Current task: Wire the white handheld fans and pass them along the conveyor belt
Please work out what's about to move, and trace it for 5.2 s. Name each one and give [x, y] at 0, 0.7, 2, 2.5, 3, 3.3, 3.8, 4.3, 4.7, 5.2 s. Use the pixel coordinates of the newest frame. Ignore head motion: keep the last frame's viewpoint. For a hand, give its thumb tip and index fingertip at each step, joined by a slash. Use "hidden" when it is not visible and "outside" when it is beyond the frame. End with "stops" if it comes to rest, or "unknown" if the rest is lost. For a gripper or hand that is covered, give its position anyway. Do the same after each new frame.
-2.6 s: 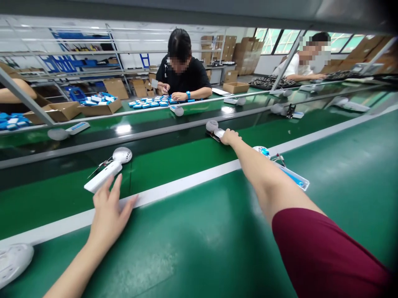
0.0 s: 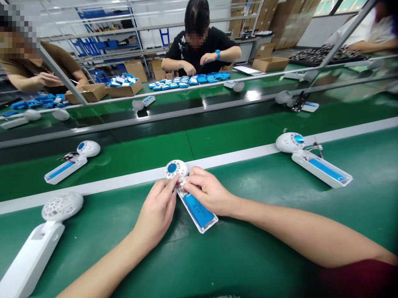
white handheld fan with blue battery: [190, 197] [190, 199] hidden outside outside outside outside outside hidden hidden
white handheld fan with blue battery: [312, 160] [312, 160] [312, 160] [267, 154] [178, 179] [178, 180] [186, 194] [181, 197] [178, 197] [176, 204]
right hand: [185, 185]/[191, 196] [187, 185]/[192, 198] [221, 172]/[221, 152] [282, 170]/[281, 159] [193, 201]/[185, 196] [193, 192]/[188, 186] [200, 226]/[198, 206] [183, 195]/[180, 194] [176, 190]/[176, 197] [173, 192]/[175, 201]

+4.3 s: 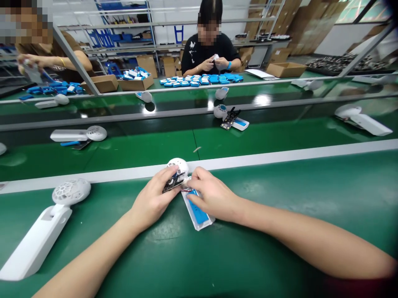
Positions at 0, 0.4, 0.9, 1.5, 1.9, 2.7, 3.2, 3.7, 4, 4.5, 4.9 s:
white handheld fan with blue battery: [190, 195] [187, 194] [186, 201] [183, 199] [106, 133] [19, 147] stops
white handheld fan with blue battery: [230, 118] [230, 118] [230, 118] [230, 118] [191, 120] [196, 186] [188, 185] [185, 187] [182, 185] [184, 187] [182, 182]
left hand: [173, 193]/[185, 187] [168, 189]/[176, 172] [171, 192]/[180, 180] [169, 192]/[178, 175] [127, 155]/[119, 139] [173, 185]/[188, 174] [170, 179]/[184, 172] [168, 189]/[179, 185] [170, 180]/[172, 179] [171, 188]/[183, 183] [170, 181]/[176, 165]
right hand: [189, 193]/[186, 192] [182, 187]/[182, 195] [180, 189]/[180, 198] [178, 184]/[180, 193] [193, 131]/[199, 119] [203, 181]/[199, 180] [182, 188]/[180, 185] [178, 186]/[176, 184] [175, 187]/[172, 184] [176, 191]/[178, 190] [179, 177]/[178, 182]

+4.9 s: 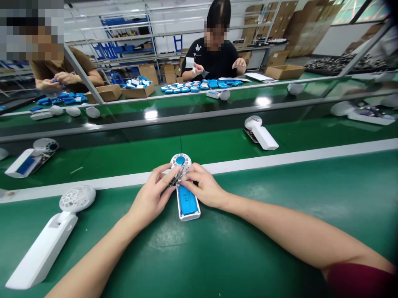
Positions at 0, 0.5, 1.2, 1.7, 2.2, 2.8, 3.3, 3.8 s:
white handheld fan with blue battery: [185, 188] [188, 193] [195, 200] [121, 136] stops
white handheld fan with blue battery: [261, 132] [261, 132] [261, 132] [223, 133] [203, 171] [197, 202] [197, 207] [186, 210]
left hand: [173, 186]/[179, 170] [177, 187]/[182, 175] [181, 200]/[187, 180] [130, 150]/[124, 131] [189, 176]/[173, 151] [181, 210]/[187, 202] [184, 205]/[188, 205] [178, 198]/[177, 179]
right hand: [182, 182]/[181, 187] [184, 181]/[186, 189] [189, 186]/[193, 198] [212, 151]/[220, 135] [206, 178]/[199, 174] [212, 212]/[212, 210] [197, 206]/[193, 206] [182, 198]/[181, 202]

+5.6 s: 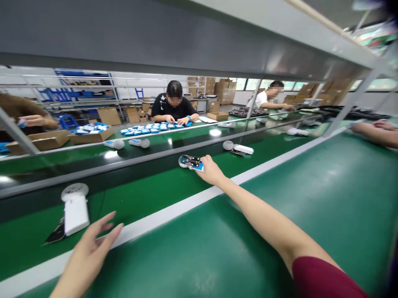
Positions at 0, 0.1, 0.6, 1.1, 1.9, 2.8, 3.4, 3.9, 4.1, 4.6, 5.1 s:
white handheld fan with blue battery: [192, 163] [172, 176] [131, 245] [143, 265] [149, 259] [140, 272] [142, 280] [118, 223] outside stops
white handheld fan with blue battery: [238, 148] [238, 148] [238, 148] [238, 148] [238, 148] [238, 148] [238, 148] [238, 148] [178, 168] [124, 236] [137, 269]
right hand: [199, 172]/[201, 166] [187, 185]/[188, 178] [151, 268]/[151, 261] [182, 278]/[182, 276] [162, 257]/[152, 256] [141, 258]/[146, 265] [147, 262]/[152, 272] [158, 206]/[158, 197] [185, 174]/[186, 161] [155, 227]/[153, 227] [168, 265]/[177, 270]

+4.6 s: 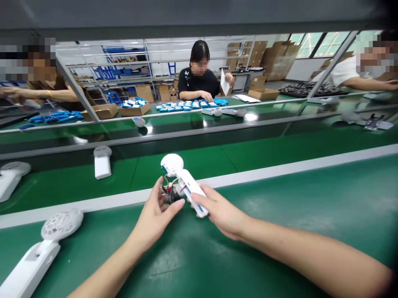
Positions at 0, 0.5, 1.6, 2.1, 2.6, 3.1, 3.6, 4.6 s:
white handheld fan with blue battery: [185, 184] [186, 214] [177, 217] [177, 221] [168, 213] [154, 155] stops
white handheld fan with blue battery: [39, 256] [39, 256] [39, 256] [39, 256] [39, 256] [45, 254] [179, 218] [174, 219]
left hand: [176, 198]/[162, 175] [164, 222]/[180, 213] [163, 209]/[168, 189] [168, 214]/[175, 198] [162, 221]/[165, 196] [47, 258]/[59, 244] [166, 217]/[160, 199] [165, 221]/[166, 213]
right hand: [192, 190]/[188, 190] [200, 222]/[206, 229] [177, 206]/[180, 213] [177, 209]/[182, 218] [174, 191]/[178, 200] [170, 168]/[172, 158] [171, 195]/[173, 190] [183, 231]/[169, 208]

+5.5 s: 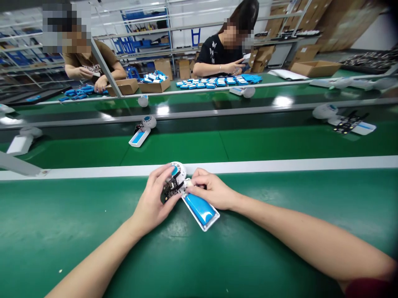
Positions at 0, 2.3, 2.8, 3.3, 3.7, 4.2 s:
white handheld fan with blue battery: [192, 197] [95, 140] stops
white handheld fan with blue battery: [343, 121] hidden [193, 169] [190, 186] [187, 181] [195, 186]
left hand: [178, 193]/[179, 172] [178, 163]/[170, 153] [212, 191]/[209, 168] [187, 177]/[198, 166] [176, 177]/[184, 172] [182, 183]/[185, 183]

